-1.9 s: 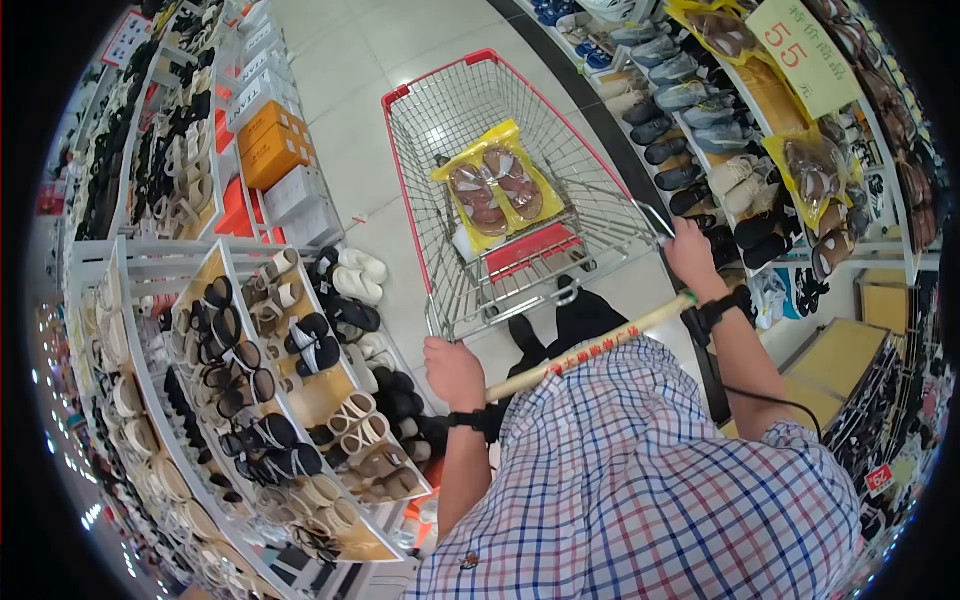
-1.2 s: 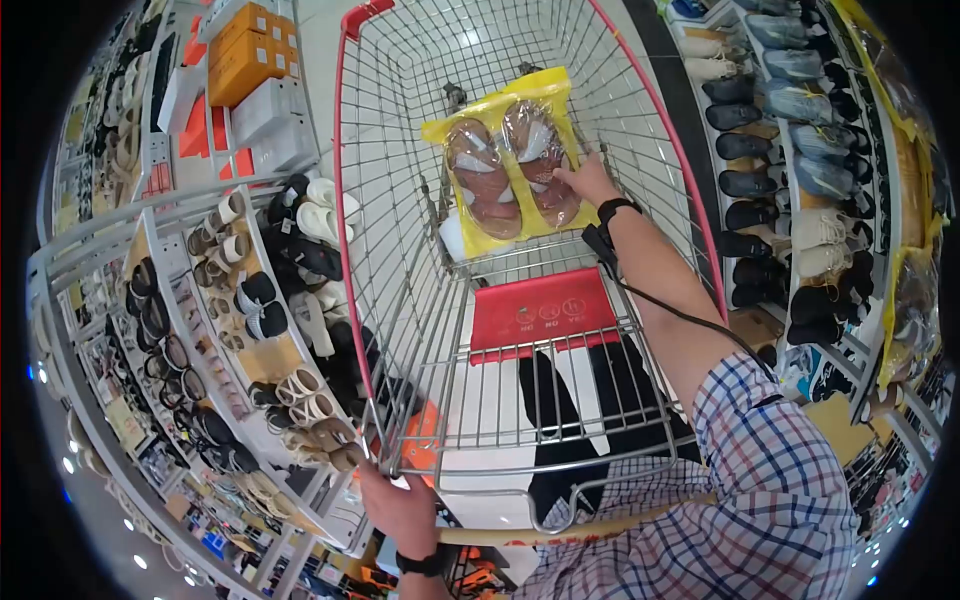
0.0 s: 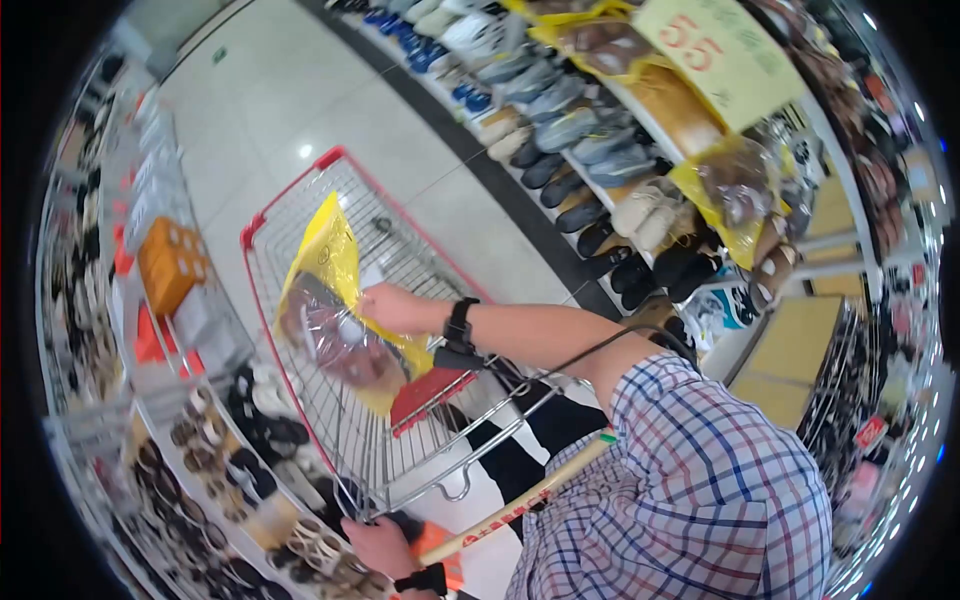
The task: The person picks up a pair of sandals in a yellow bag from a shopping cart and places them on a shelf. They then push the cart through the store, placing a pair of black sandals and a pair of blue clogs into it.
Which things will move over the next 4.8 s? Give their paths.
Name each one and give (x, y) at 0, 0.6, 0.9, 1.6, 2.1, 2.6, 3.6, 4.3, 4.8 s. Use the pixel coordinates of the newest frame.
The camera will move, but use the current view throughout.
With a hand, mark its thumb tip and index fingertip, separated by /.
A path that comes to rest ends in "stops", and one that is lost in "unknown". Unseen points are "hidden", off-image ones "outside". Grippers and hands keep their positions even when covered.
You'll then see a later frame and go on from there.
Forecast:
red-trimmed wire shopping cart: (402, 352) (384, 331) (386, 322) (365, 327) (337, 358) (284, 331) (220, 198) (187, 132) (187, 100)
brown sandals in a yellow bag: (339, 318) (600, 149) (662, 127) (678, 113) (678, 113) (678, 113) (678, 113) hidden hidden
left hand: (373, 519)/(349, 521) (371, 513)/(348, 509) (381, 516)/(343, 517) (365, 512)/(356, 508) (353, 509)/(353, 505) (300, 481)/(300, 474) (195, 346)/(188, 354) (167, 183)/(171, 188) (158, 161)/(160, 169)
right hand: (362, 312)/(365, 317) (677, 175)/(670, 166) (710, 157)/(709, 152) (664, 196)/(667, 175) (517, 323)/(506, 289) (484, 298)/(478, 284) (364, 176)/(378, 160) (239, 90)/(248, 85) (231, 59)/(242, 66)

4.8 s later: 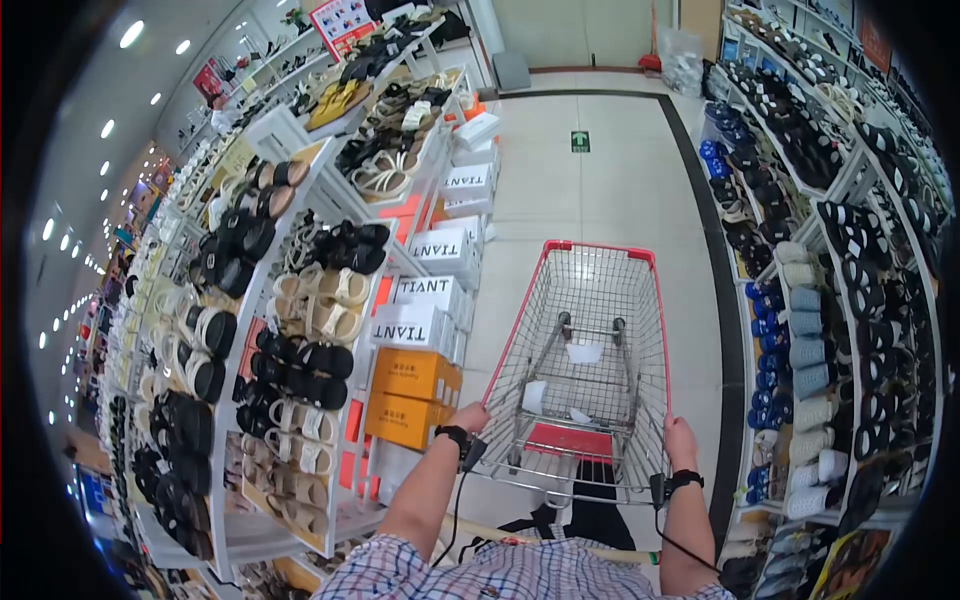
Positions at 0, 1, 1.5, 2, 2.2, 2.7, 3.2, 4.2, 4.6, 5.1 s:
red-trimmed wire shopping cart: (579, 375) (585, 156) (595, 106) (587, 69) (580, 61) (561, 44) (542, 37) (487, 35) (467, 37) (439, 41)
left hand: (493, 417)/(486, 417) (518, 192)/(516, 211) (522, 151)/(517, 158) (542, 100)/(539, 106) (545, 92)/(543, 96) (541, 59)/(539, 56) (547, 45)/(545, 48) (506, 38)/(506, 39) (489, 36)/(489, 37) (463, 39)/(464, 41)
right hand: (669, 413)/(670, 429) (667, 202)/(679, 205) (665, 148)/(667, 154) (653, 92)/(656, 98) (646, 79)/(648, 83) (627, 59)/(629, 61) (604, 38)/(604, 40) (533, 24)/(535, 26) (506, 24)/(510, 25) (473, 25)/(475, 29)

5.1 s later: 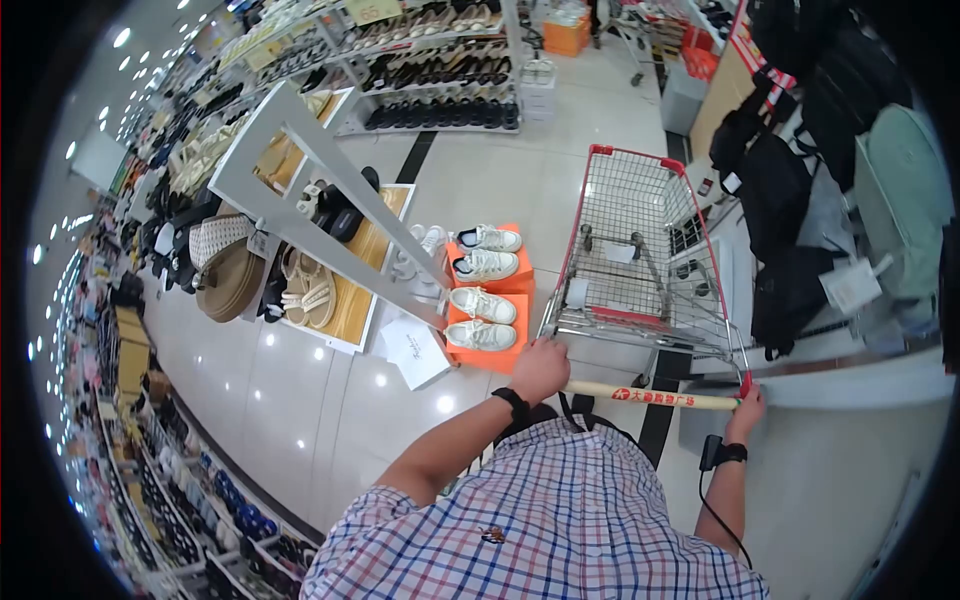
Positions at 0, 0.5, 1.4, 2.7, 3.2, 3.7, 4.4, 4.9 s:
red-trimmed wire shopping cart: (638, 262) (619, 179) (547, 95) (397, 65) (344, 74) (297, 103) (256, 119) (231, 126)
left hand: (563, 360)/(558, 359) (566, 255)/(562, 259) (574, 150)/(568, 159) (426, 82)/(430, 92) (353, 93)/(346, 94) (305, 129)/(304, 134) (259, 140)/(258, 143) (236, 145)/(236, 149)
right hand: (759, 381)/(745, 386) (737, 281)/(734, 286) (675, 118)/(673, 122) (479, 40)/(473, 36) (408, 46)/(409, 47) (358, 69)/(361, 70) (308, 84)/(309, 84) (269, 92)/(272, 92)

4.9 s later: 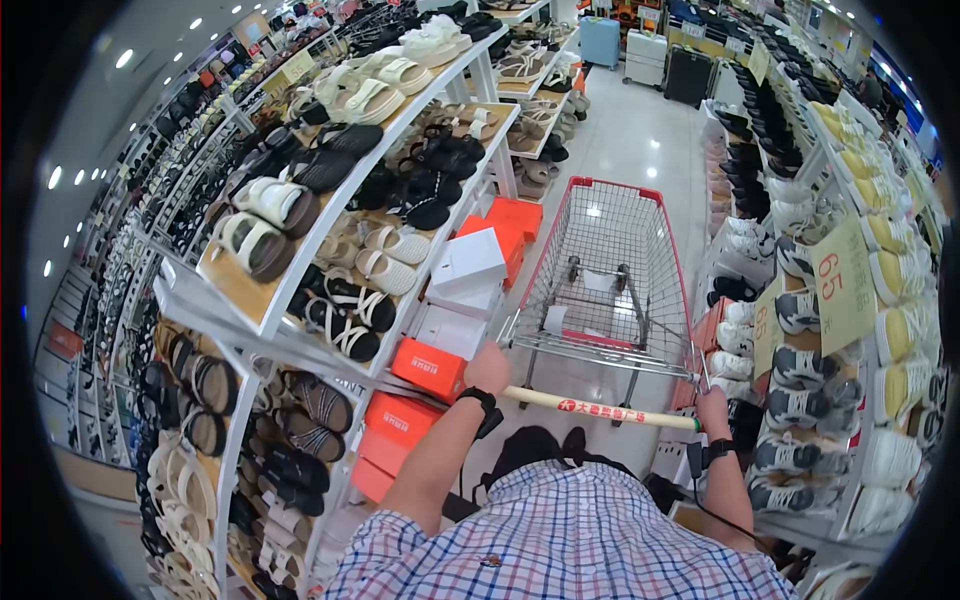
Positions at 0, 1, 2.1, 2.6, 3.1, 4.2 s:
red-trimmed wire shopping cart: (603, 285) (644, 131) (648, 59) (641, 42) (633, 31) (604, 15)
left hand: (498, 359)/(494, 356) (580, 160)/(574, 160) (614, 75)/(610, 76) (616, 53)/(612, 54) (624, 43)/(619, 44) (606, 29)/(605, 30)
right hand: (701, 393)/(702, 398) (728, 216)/(729, 217) (710, 97)/(713, 100) (699, 72)/(701, 75) (687, 51)/(691, 54) (654, 21)/(656, 25)

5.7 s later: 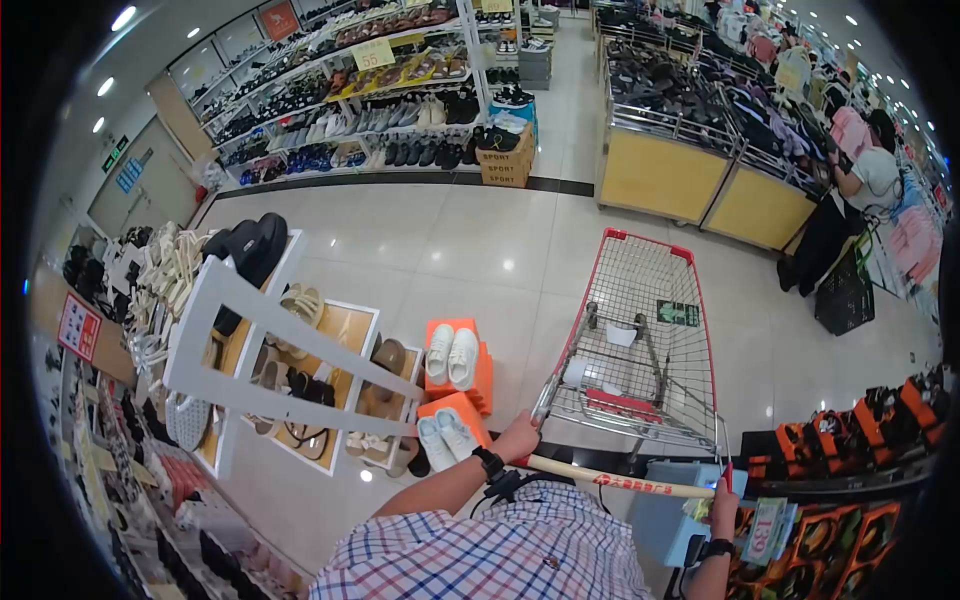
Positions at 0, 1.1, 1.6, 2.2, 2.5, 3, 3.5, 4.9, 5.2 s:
red-trimmed wire shopping cart: (633, 345) (559, 179) (485, 148) (421, 128) (392, 124) (356, 132) (329, 138) (296, 130) (292, 131)
left hand: (533, 430)/(533, 424) (526, 281)/(522, 277) (468, 229)/(466, 230) (410, 189)/(409, 193) (383, 177)/(377, 182) (324, 127)/(324, 129) (292, 111)/(291, 115) (300, 154)/(290, 159) (298, 151)/(288, 155)
right hand: (722, 477)/(713, 495) (679, 214)/(683, 227) (591, 150)/(595, 160) (510, 118)/(517, 125) (472, 112)/(479, 116) (417, 106)/(418, 111) (383, 111)/(389, 114) (326, 109)/(327, 112) (328, 111)/(331, 112)

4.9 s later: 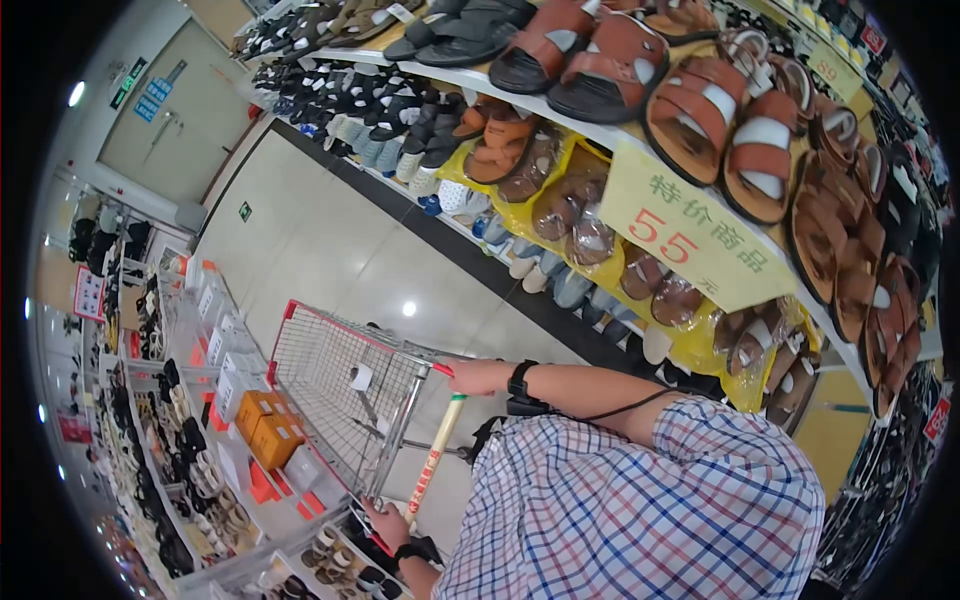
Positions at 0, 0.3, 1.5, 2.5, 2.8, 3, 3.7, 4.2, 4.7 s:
red-trimmed wire shopping cart: (360, 402) (347, 386) (317, 350) (264, 304) (233, 304) (218, 307) (195, 295) (191, 285) (186, 280)
left hand: (388, 507)/(363, 498) (381, 498)/(356, 487) (328, 423)/(316, 406) (256, 377)/(252, 369) (225, 363)/(221, 363) (226, 360)/(227, 363) (197, 331)/(201, 336) (195, 326)/(199, 330) (190, 323)/(193, 328)
right hand: (453, 382)/(456, 377) (459, 382)/(470, 382) (454, 321)/(454, 312) (386, 292)/(393, 288) (324, 277)/(329, 276) (285, 279)/(291, 280) (240, 260)/(243, 261) (233, 250)/(236, 253) (224, 251)/(227, 253)

